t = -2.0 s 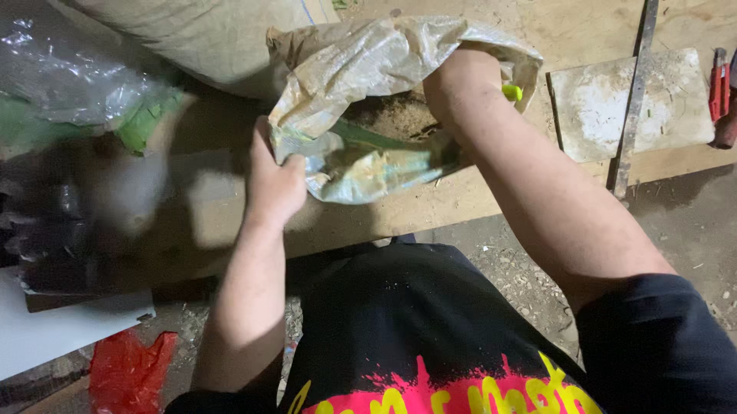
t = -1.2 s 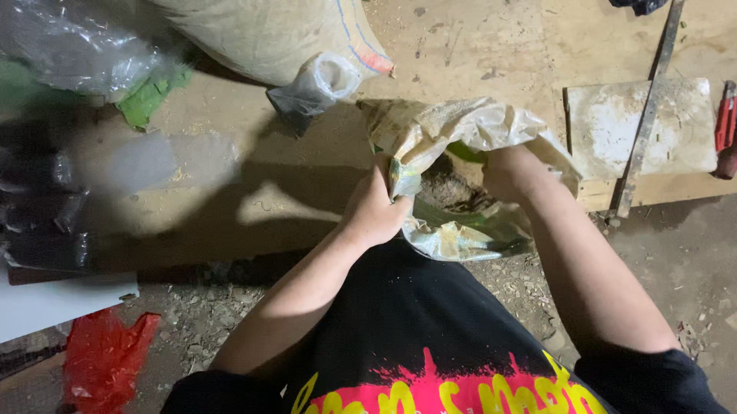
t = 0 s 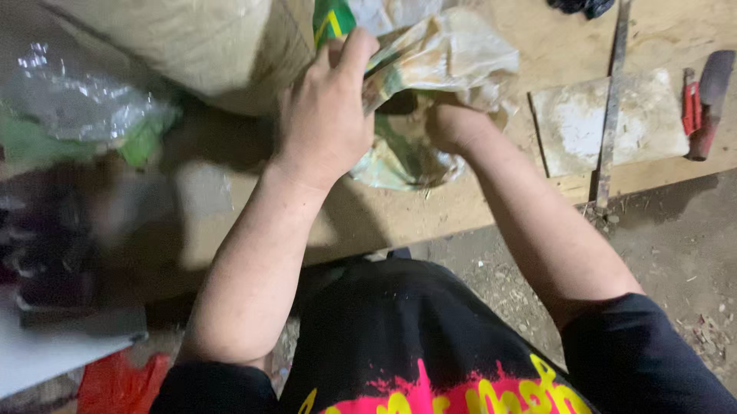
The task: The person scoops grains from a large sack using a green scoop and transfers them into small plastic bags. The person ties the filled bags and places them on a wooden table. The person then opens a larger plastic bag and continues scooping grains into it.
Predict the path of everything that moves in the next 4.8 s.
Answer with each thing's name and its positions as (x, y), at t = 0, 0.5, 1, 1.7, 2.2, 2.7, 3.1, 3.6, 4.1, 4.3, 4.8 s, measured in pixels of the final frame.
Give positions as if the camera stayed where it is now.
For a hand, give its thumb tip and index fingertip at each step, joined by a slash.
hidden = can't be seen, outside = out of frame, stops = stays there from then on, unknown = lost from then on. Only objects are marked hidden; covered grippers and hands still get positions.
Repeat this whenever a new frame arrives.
white and green woven sack: (420, 86) (406, 95) (391, 90) (422, 108) (451, 132) (436, 129) (426, 122) (403, 113) (422, 104) (429, 110) (419, 141)
lime green scoop: hidden (394, 82) (383, 123) (419, 100) hidden hidden hidden (407, 136) (411, 155) (412, 162) (416, 179)
left hand: (367, 84)/(365, 55) (324, 60)/outside (358, 172)/(340, 38) (340, 166)/(311, 114) (354, 192)/(341, 147) (364, 177)/(351, 131) (357, 179)/(348, 139) (306, 159)/(286, 103) (330, 169)/(327, 143) (346, 170)/(339, 150) (352, 196)/(351, 162)
right hand: (439, 107)/(419, 67) (424, 123)/(409, 68) (420, 62)/(372, 52) (429, 133)/(433, 95) (437, 121)/(435, 105) (430, 162)/(438, 157) (393, 139)/(394, 128) (407, 93)/(408, 77) (377, 91)/(376, 79) (382, 101)/(380, 91) (391, 142)/(388, 135)

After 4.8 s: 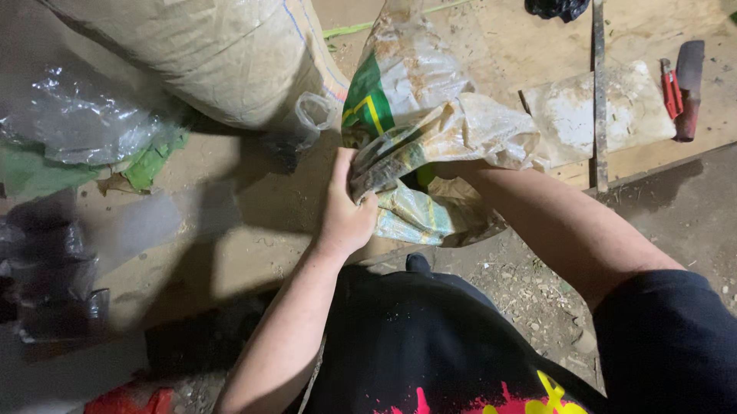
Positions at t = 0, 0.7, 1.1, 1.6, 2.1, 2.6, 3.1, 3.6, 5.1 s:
white and green woven sack: (432, 132) (428, 166) (447, 153) (448, 114) (432, 111) (431, 87) (409, 87) (454, 69) (417, 118)
lime green scoop: (425, 175) hidden hidden hidden hidden hidden hidden (475, 95) hidden
left hand: (369, 191)/(368, 157) (383, 242)/(363, 199) (315, 199)/(345, 181) (361, 155)/(403, 138) (335, 155)/(368, 132) (323, 132)/(353, 110) (310, 132)/(341, 107) (342, 123)/(375, 101) (345, 144)/(379, 130)
right hand: (399, 140)/(395, 135) (390, 169)/(384, 165) (399, 117)/(395, 109) (405, 95)/(400, 86) (385, 80)/(382, 74) (377, 69)/(373, 65) (381, 100)/(375, 94) (356, 91)/(350, 85) (422, 80)/(419, 67)

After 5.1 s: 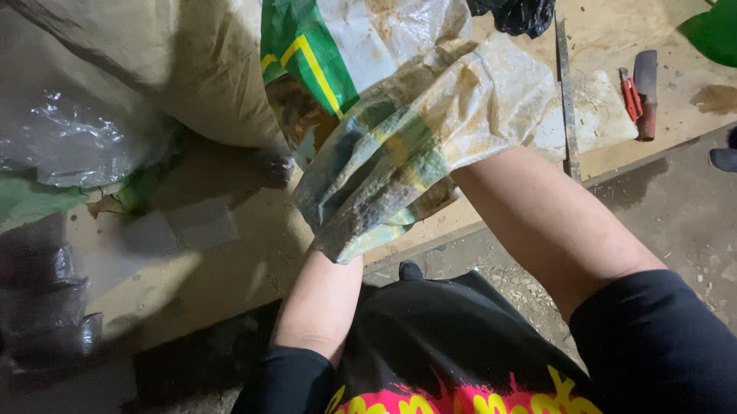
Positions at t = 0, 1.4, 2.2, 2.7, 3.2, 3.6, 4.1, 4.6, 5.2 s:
white and green woven sack: (403, 115) (408, 115) (432, 125) (428, 142) (418, 152) (387, 153) (408, 152) (383, 136) (383, 136)
lime green scoop: hidden hidden (390, 164) (394, 163) (394, 174) (410, 176) (421, 172) (405, 166) (394, 150)
small clear plastic bag of grains: (274, 168) (274, 168) (274, 168) (274, 168) (274, 168) (274, 168) (274, 168) (274, 168) (294, 99)
left hand: (335, 143)/(366, 128) (338, 142)/(375, 131) (343, 148)/(379, 138) (340, 162)/(376, 152) (338, 170)/(370, 163) (356, 190)/(382, 196) (355, 206)/(374, 217) (302, 188)/(301, 196) (290, 139)/(288, 144)
right hand: (408, 77)/(403, 66) (386, 98)/(382, 88) (378, 136)/(372, 129) (405, 162)/(397, 148) (410, 185)/(409, 174) (429, 189)/(432, 168) (438, 183)/(432, 179) (423, 175)/(415, 162) (410, 161)/(405, 159)

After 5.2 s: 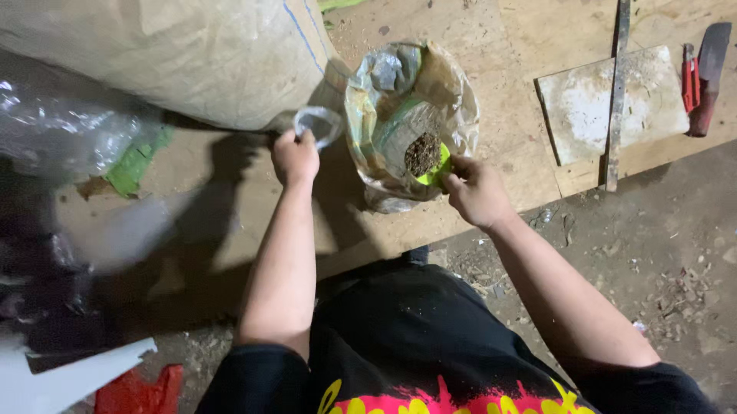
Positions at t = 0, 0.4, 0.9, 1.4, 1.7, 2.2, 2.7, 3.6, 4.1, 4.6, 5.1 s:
white and green woven sack: (411, 124) (411, 124) (411, 124) (411, 124) (411, 124) (411, 124) (411, 124) (411, 124) (416, 141) (428, 172) (465, 129)
lime green scoop: (428, 160) (405, 136) (332, 115) (314, 117) (316, 118) (318, 104) (314, 108) (394, 195) (405, 205) (439, 194) (477, 101)
small clear plastic bag of grains: (313, 130) (326, 156) (322, 154) (314, 158) (310, 151) (308, 170) (301, 174) (290, 166) stops
left hand: (308, 130)/(305, 133) (306, 147)/(305, 154) (303, 140)/(311, 143) (293, 139)/(302, 143) (290, 137)/(298, 144) (292, 148)/(295, 155) (277, 156)/(284, 163) (266, 134)/(259, 137) (368, 162)/(341, 146) (379, 197)/(352, 167) (366, 170)/(322, 123)
right hand: (446, 176)/(441, 170) (429, 153)/(423, 137) (357, 120)/(350, 89) (352, 134)/(318, 84) (345, 127)/(335, 100) (318, 134)/(335, 117) (317, 145)/(329, 131) (390, 221)/(411, 193) (401, 230)/(423, 209) (429, 231)/(441, 234) (465, 128)/(463, 124)

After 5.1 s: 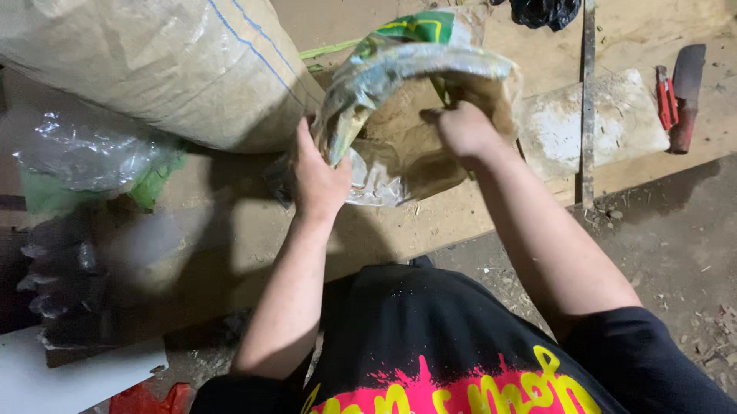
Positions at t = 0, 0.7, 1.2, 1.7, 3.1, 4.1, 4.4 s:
white and green woven sack: (417, 109) (418, 120) (441, 115) (417, 102) (431, 190) (459, 172) (454, 151)
lime green scoop: (440, 90) hidden hidden hidden hidden (464, 179) hidden
left hand: (343, 153)/(302, 116) (342, 128)/(342, 86) (382, 117)/(388, 74) (360, 104)/(364, 53) (354, 186)/(363, 170) (387, 181)/(408, 177) (389, 147)/(415, 140)
right hand: (431, 113)/(433, 112) (398, 106)/(395, 80) (387, 106)/(383, 82) (401, 105)/(399, 85) (406, 177)/(403, 172) (414, 195)/(410, 178) (420, 191)/(411, 178)

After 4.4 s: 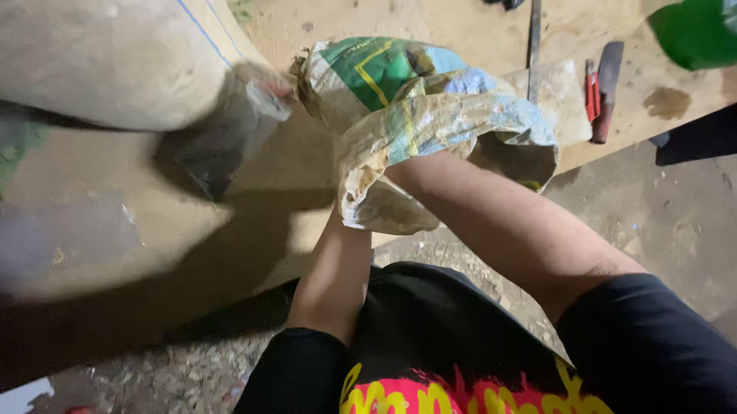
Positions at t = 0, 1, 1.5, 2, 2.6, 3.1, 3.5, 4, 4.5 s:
white and green woven sack: (426, 129) (469, 79) (455, 86) (421, 73) (433, 74) (446, 101) (439, 118) (447, 133) (450, 142)
left hand: (350, 118)/(379, 112) (371, 54)/(419, 42) (357, 67)/(398, 61) (326, 62)/(368, 54) (327, 67)/(365, 61) (346, 74)/(384, 70) (340, 90)/(375, 85) (341, 116)/(370, 110) (349, 125)/(375, 122)
right hand: (383, 173)/(372, 158) (439, 49)/(424, 10) (416, 21)/outside (389, 30)/outside (381, 37)/outside (394, 60)/(371, 23) (415, 110)/(392, 80) (420, 123)/(397, 95) (414, 171)/(395, 155)

